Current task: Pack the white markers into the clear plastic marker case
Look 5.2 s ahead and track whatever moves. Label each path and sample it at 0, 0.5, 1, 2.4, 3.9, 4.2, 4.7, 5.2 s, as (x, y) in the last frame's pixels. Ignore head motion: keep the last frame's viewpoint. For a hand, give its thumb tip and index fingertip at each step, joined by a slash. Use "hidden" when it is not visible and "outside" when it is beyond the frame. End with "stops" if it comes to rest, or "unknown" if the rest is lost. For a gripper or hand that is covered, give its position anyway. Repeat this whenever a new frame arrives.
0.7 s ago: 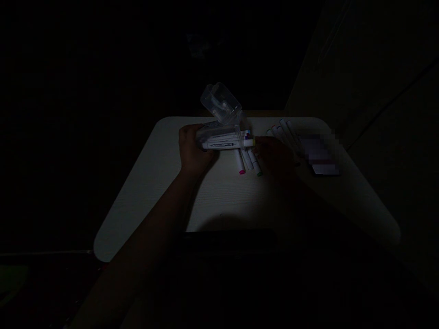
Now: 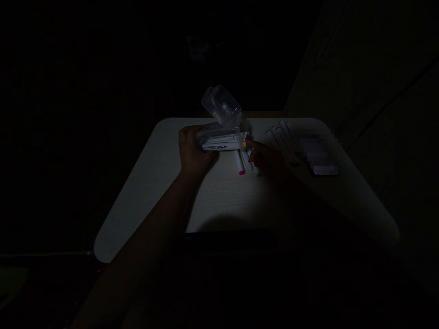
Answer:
white marker with dark ends: (246, 158) (246, 158) (244, 158) (260, 150) (271, 125) (267, 128) (250, 137) (243, 137)
white marker with green ends: (252, 159) (252, 159) (250, 158) hidden (266, 158) stops
left hand: (212, 149)/(203, 130) (214, 149)/(203, 130) (213, 149)/(203, 130) (214, 148)/(203, 130) (215, 148)/(203, 129) (218, 150)/(205, 130) (220, 151)/(210, 132) (221, 150)/(209, 132)
right hand: (249, 156)/(240, 143) (257, 156)/(253, 146) (241, 168)/(237, 157) (261, 153)/(255, 146) (297, 124)/(297, 117) (286, 129)/(288, 119) (268, 134)/(268, 130) (271, 133)/(267, 130)

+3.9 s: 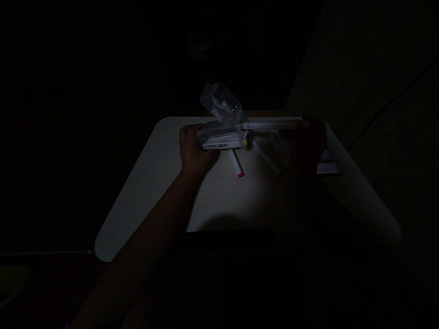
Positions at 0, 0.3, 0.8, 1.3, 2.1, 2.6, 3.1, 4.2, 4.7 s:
white marker with dark ends: (272, 124) (267, 127) (251, 136) (244, 137) (232, 136) (230, 135) (229, 134) (228, 134) hidden
white marker with green ends: (267, 157) (267, 157) (267, 157) (267, 157) (267, 157) (267, 157) (266, 156) (276, 124) (273, 127)
right hand: (298, 122)/(298, 116) (287, 128)/(289, 118) (269, 133)/(269, 130) (272, 132)/(268, 129) (259, 146)/(250, 135) (267, 147)/(259, 138) (264, 158)/(265, 156) (284, 129)/(286, 120) unknown

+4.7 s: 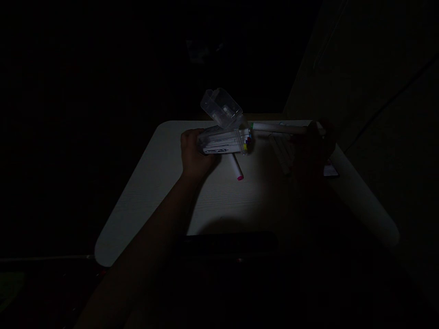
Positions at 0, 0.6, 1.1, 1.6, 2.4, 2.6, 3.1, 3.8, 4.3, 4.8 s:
clear plastic marker case: (222, 140) (222, 141) (223, 143) (223, 143) (224, 143) (224, 143) (227, 147) (226, 145) (225, 145) (229, 147)
white marker with yellow ends: (224, 149) (224, 149) (224, 152) (225, 153) (226, 153) (226, 153) (228, 157) hidden hidden hidden
white marker with green ends: (272, 131) (270, 134) (263, 133) (262, 134) (261, 136) (260, 136) (259, 140) (258, 140) (259, 139) (250, 139)
left hand: (215, 150)/(205, 134) (213, 151)/(204, 132) (214, 152)/(207, 133) (214, 151)/(207, 133) (215, 152)/(207, 134) (214, 152)/(207, 133) (217, 154)/(210, 134) (219, 154)/(210, 133) (217, 153)/(209, 133) (222, 156)/(213, 134)

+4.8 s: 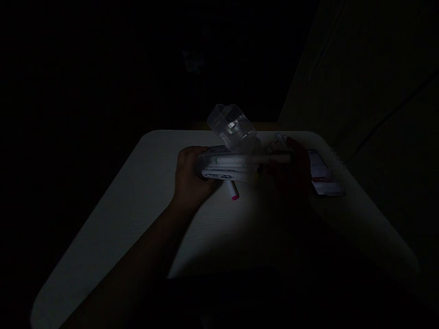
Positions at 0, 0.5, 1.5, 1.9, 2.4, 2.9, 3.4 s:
white marker with green ends: (251, 159) (254, 158) (239, 161) (232, 162) (231, 161) (225, 160) (223, 155)
left hand: (218, 174)/(209, 149) (220, 175)/(208, 151) (219, 174)/(210, 151) (217, 174)/(211, 152) (217, 173)/(210, 151) (212, 173)/(204, 153) (210, 173)/(199, 153)
right hand: (270, 161)/(283, 138) (274, 158)/(286, 140) (264, 163)/(262, 147) (262, 163)/(252, 153) (277, 160)/(273, 145) (283, 180)/(276, 159) (291, 184)/(281, 167)

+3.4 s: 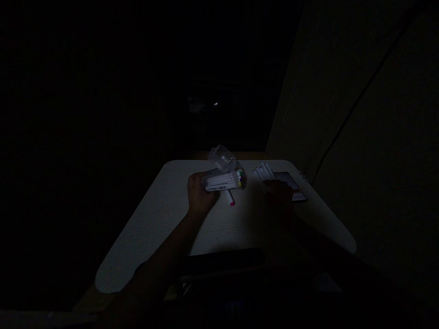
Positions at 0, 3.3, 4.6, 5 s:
clear plastic marker case: (222, 180) (214, 176) stops
white marker with pink ends: (229, 196) (256, 166) (233, 174) (233, 174)
left hand: (215, 189)/(208, 175) (212, 186)/(199, 171) (212, 186)/(200, 171) unknown
right hand: (268, 193)/(262, 183) (279, 157)/(275, 162) (245, 170)/(244, 167) (246, 171)/(245, 167)

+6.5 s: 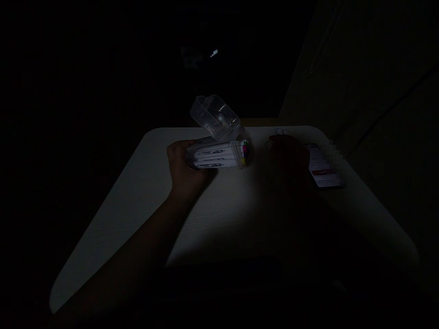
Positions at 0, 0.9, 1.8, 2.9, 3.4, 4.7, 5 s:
white marker with dark green ends: hidden hidden (271, 164) (282, 136) (286, 134) (249, 149) (243, 149)
right hand: (272, 144)/(264, 139) (264, 166)/(257, 160) (264, 164)/(261, 155) (284, 148)/(281, 139) (290, 142)/(288, 131) (270, 140)/(280, 123) (264, 142)/(270, 127)

